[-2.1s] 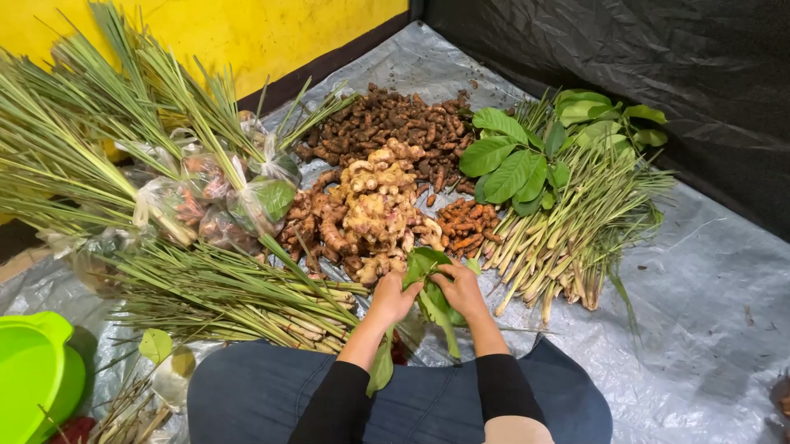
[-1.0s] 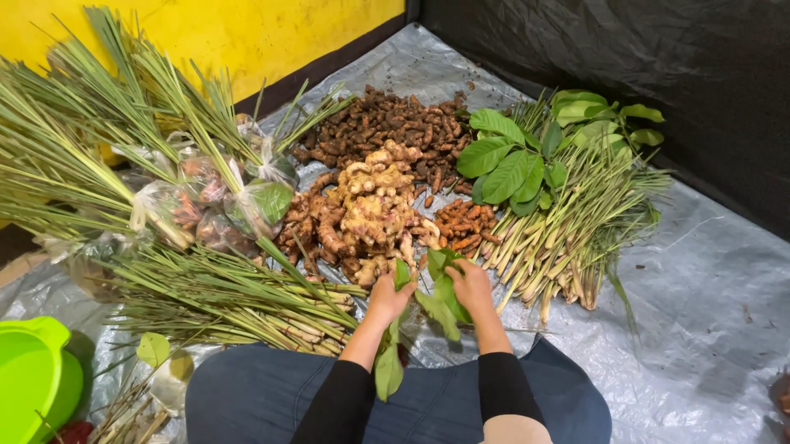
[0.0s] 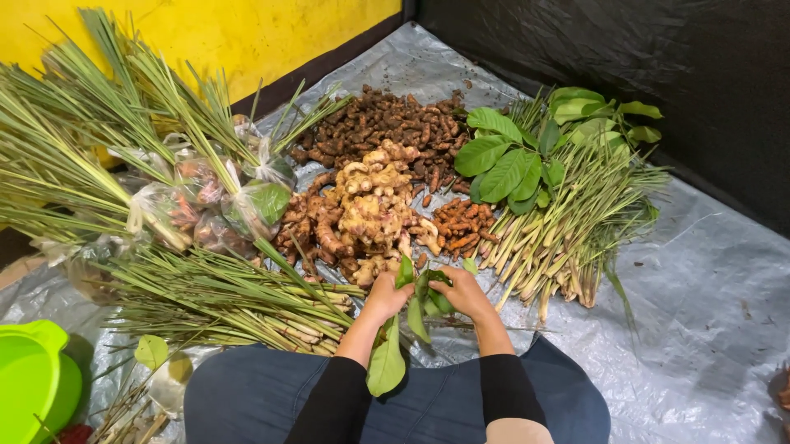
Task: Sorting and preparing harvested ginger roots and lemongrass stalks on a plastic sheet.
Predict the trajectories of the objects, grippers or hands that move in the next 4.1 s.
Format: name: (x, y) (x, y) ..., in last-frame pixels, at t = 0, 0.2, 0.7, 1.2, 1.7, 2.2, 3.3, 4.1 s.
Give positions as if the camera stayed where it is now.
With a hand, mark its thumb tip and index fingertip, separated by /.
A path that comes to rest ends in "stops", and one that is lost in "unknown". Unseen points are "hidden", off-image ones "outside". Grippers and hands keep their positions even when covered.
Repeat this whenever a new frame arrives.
bunch of broad green leaves: (410, 311) (409, 311) (416, 308) (425, 303) (438, 310) (421, 314) (431, 312) (429, 307)
left hand: (415, 284)/(414, 284) (419, 288)/(414, 288) (415, 278)/(411, 275) (416, 285)/(413, 277) (404, 267)/(416, 269) (402, 263)/(403, 263) (412, 271)/(408, 268) (417, 274)/(413, 273)
right hand: (431, 286)/(432, 282) (430, 279)/(430, 272) (420, 292)/(422, 281) (425, 275)/(428, 265) (441, 272)/(443, 267) (416, 297)/(417, 284) (422, 296)/(425, 289) (426, 289)/(427, 289)

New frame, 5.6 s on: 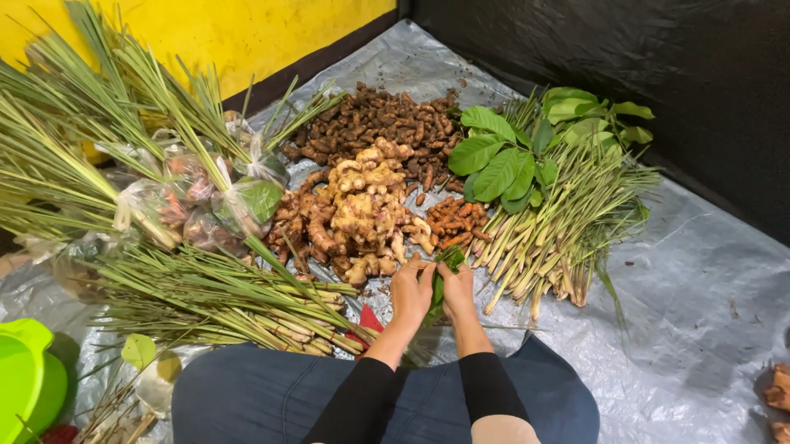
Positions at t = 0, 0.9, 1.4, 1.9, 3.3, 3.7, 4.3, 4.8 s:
bunch of broad green leaves: (439, 281) (423, 295) (428, 295) (428, 297) (485, 207) (489, 183) (483, 189) (483, 189)
left hand: (434, 266)/(431, 266) (411, 262)/(416, 251) (419, 267)/(416, 265) (398, 274)/(402, 283) (417, 305)/(414, 295) (414, 305)/(411, 295) (406, 304)/(406, 295) (397, 309)/(396, 300)
right hand: (441, 261)/(440, 258) (421, 271)/(424, 268) (422, 276)/(422, 272) (425, 279)/(426, 279) (510, 212)/(510, 210) (516, 195)/(514, 195) (503, 255)/(511, 241) (457, 307)/(457, 304)

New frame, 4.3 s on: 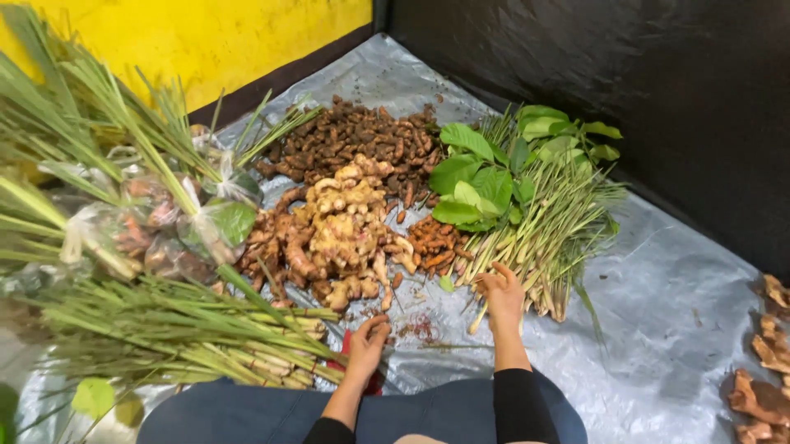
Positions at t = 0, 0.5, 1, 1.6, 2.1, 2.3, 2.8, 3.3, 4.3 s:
small bunch of lemongrass stalks: hidden hidden hidden hidden hidden hidden hidden (480, 252) (381, 246)
left hand: (388, 328)/(387, 319) (378, 335)/(377, 325) (375, 335)/(373, 325) (410, 325)/(404, 313) (394, 322)/(404, 327) (397, 327)/(404, 328) (404, 338)/(407, 333) (408, 337)/(410, 326) (388, 326)/(396, 316)
right hand: (487, 277)/(494, 263) (439, 329)/(439, 325) (416, 335)/(421, 332) (419, 325)/(423, 323) (474, 277)/(473, 275) (472, 276)/(488, 264) (464, 263)/(475, 281) (445, 284)/(443, 287) (473, 313)/(475, 315)

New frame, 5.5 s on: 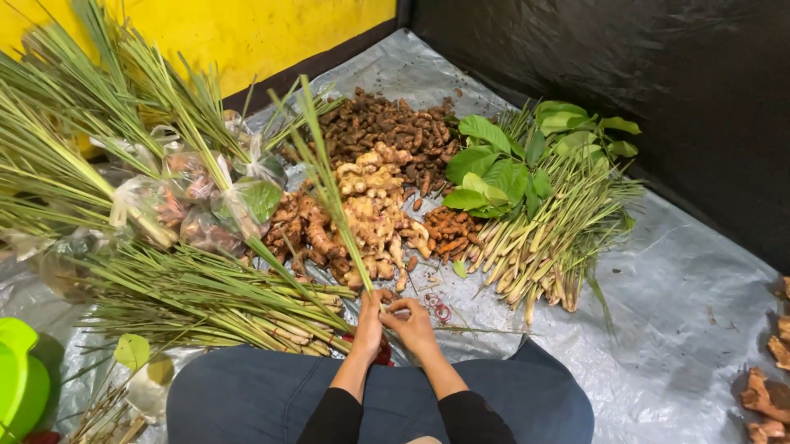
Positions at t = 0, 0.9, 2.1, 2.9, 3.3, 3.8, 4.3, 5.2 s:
small bunch of lemongrass stalks: (337, 210) (274, 288) (297, 368) (296, 366) (297, 364) (299, 353) (315, 346) (351, 323)
thin red rubber band: hidden hidden (442, 296) (445, 284) (441, 281) (406, 299) (406, 287) (409, 293)
left hand: (376, 291)/(390, 296) (388, 306)/(396, 295) (396, 316)/(381, 314) (401, 305)/(390, 311) (402, 306)/(390, 309) (404, 316)/(395, 309) (403, 297)/(395, 291) (395, 276)/(395, 272)
right hand: (378, 318)/(389, 309) (407, 302)/(399, 297) (441, 298)/(444, 297) (446, 280)/(452, 271) (437, 276)/(448, 278) (399, 303)/(410, 284) (411, 289)/(418, 282) (431, 292)/(428, 263)

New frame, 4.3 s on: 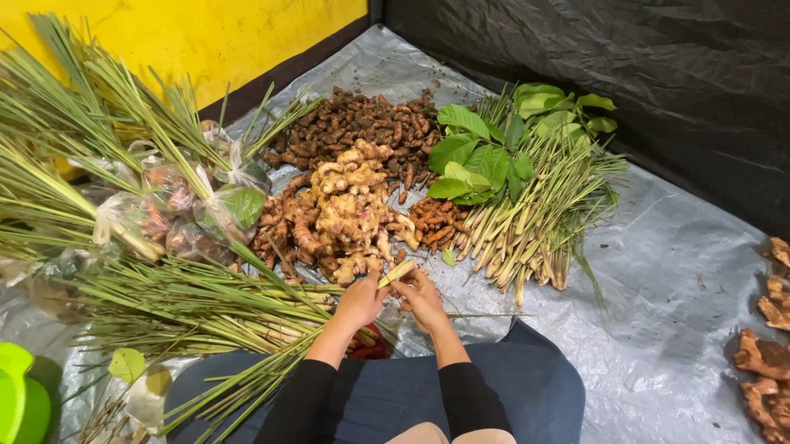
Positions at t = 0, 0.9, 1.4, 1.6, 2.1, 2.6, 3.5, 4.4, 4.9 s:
small bunch of lemongrass stalks: (300, 348) (335, 322) (296, 318) (264, 302) (296, 230) (269, 213) (241, 263) (289, 191) (201, 286)
left hand: (386, 291)/(378, 286) (376, 271)/(377, 266) (387, 296)/(390, 287) (383, 298)/(387, 290) (378, 284)/(382, 266) (369, 274)/(365, 272) (289, 295)/(292, 288) (284, 297)/(279, 301) (288, 300)/(260, 303)
right hand: (392, 282)/(399, 275) (411, 283)/(407, 255) (427, 262)/(413, 265) (411, 269)/(408, 267) (401, 278)/(400, 277) (389, 284)/(386, 276) (363, 315)/(360, 304) (311, 270)/(310, 255) (317, 292)/(307, 283)

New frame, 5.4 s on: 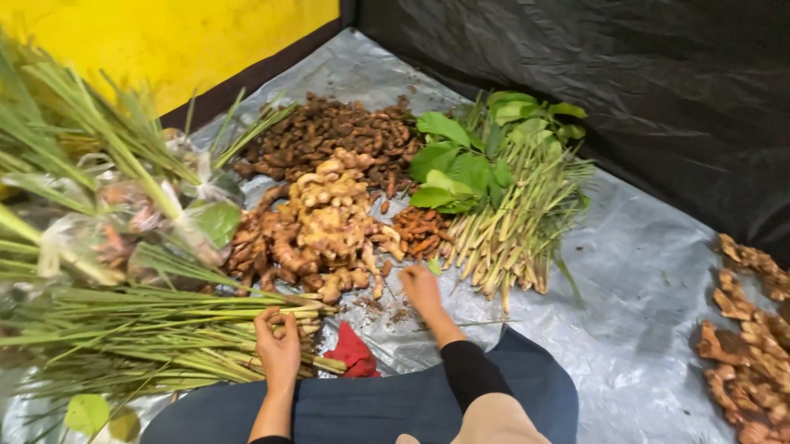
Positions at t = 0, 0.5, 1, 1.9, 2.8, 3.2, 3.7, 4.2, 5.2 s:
left hand: (292, 318)/(278, 310) (346, 306)/(343, 301) (350, 315)/(347, 308) (371, 309)/(376, 301) (365, 314)/(368, 297) (362, 313)/(365, 297) stops
right hand: (402, 274)/(403, 273) (482, 274)/(489, 276) (483, 276)/(491, 279) (389, 295)/(386, 291) (453, 232)/(454, 242) (395, 277)/(395, 273) (363, 315)/(363, 308) (415, 259)/(415, 257) (444, 256)/(456, 248)

